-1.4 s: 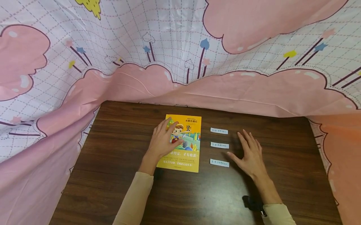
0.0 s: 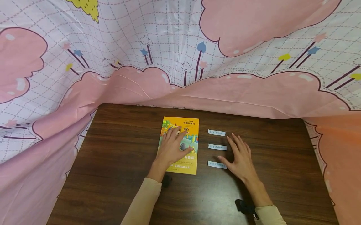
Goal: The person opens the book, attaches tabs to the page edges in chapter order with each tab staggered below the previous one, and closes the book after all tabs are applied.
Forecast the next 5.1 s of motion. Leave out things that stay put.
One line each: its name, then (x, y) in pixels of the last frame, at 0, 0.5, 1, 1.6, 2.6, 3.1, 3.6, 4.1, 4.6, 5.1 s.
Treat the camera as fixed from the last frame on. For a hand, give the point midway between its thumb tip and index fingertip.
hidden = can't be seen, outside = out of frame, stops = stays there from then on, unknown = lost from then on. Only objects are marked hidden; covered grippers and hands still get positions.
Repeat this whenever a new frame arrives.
left hand: (192, 139) (199, 142) (199, 142) (199, 142) (198, 142) (198, 142) (199, 139) (199, 140) (195, 138) (181, 132)
right hand: (225, 146) (220, 147) (218, 148) (216, 149) (217, 149) (217, 149) (218, 148) (218, 149) (215, 149) (215, 150)

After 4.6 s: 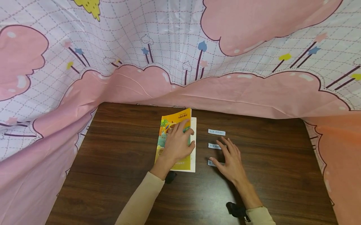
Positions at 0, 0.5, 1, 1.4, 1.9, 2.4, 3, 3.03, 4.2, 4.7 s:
yellow Pinocchio book: (177, 142) (175, 143) (174, 142) (170, 142) (165, 141) (161, 141) stops
left hand: (195, 137) (181, 131) (176, 131) (161, 129) (153, 128) (143, 126) (137, 133) (137, 133) (149, 141) (151, 143)
right hand: (215, 149) (215, 150) (214, 150) (213, 150) (204, 152) (189, 152) (189, 152) (189, 152) (184, 156) (179, 157)

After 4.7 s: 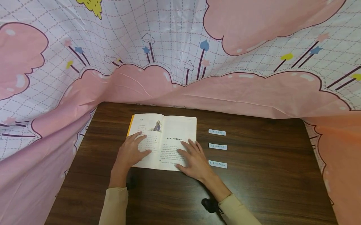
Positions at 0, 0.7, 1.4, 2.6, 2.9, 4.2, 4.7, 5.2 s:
right hand: (180, 157) (176, 156) (172, 154) (159, 154) (159, 154) (159, 149) (159, 144) (159, 141)

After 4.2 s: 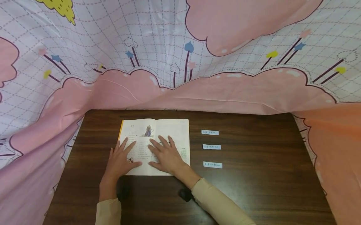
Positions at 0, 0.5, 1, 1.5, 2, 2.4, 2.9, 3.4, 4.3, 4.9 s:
right hand: (152, 154) (151, 149) (152, 146) (151, 137) (151, 136) (152, 133) (152, 133) (153, 145) (153, 166) (151, 177)

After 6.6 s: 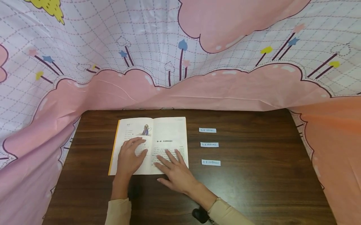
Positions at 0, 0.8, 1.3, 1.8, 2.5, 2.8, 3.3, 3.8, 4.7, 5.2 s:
pale blue chapter tab: (211, 162) (211, 162) (211, 162) (211, 162) (211, 162) (211, 162) (211, 162) (211, 163) (206, 159) (202, 158)
left hand: (150, 145) (159, 144) (167, 145) (176, 148) (187, 151) (189, 153) (190, 153) (191, 154) (192, 154) (194, 154)
right hand: (160, 170) (173, 163) (187, 158) (193, 157) (204, 159) (209, 160) (218, 162) (219, 163) (214, 160) (210, 159)

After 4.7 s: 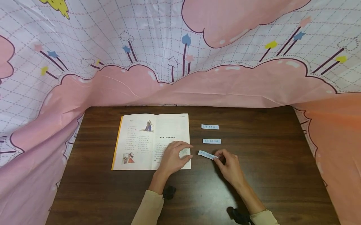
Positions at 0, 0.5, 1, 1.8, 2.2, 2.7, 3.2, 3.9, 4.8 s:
pale blue chapter tab: (208, 156) (204, 154) (199, 153) (195, 151) (193, 143) (194, 135) (193, 131) (190, 124) (190, 119)
left hand: (194, 150) (197, 150) (194, 151) (192, 149) (189, 141) (189, 134) (189, 129) (186, 123) (187, 118)
right hand: (216, 157) (212, 155) (207, 154) (204, 150) (202, 141) (197, 135) (195, 132) (193, 125) (193, 120)

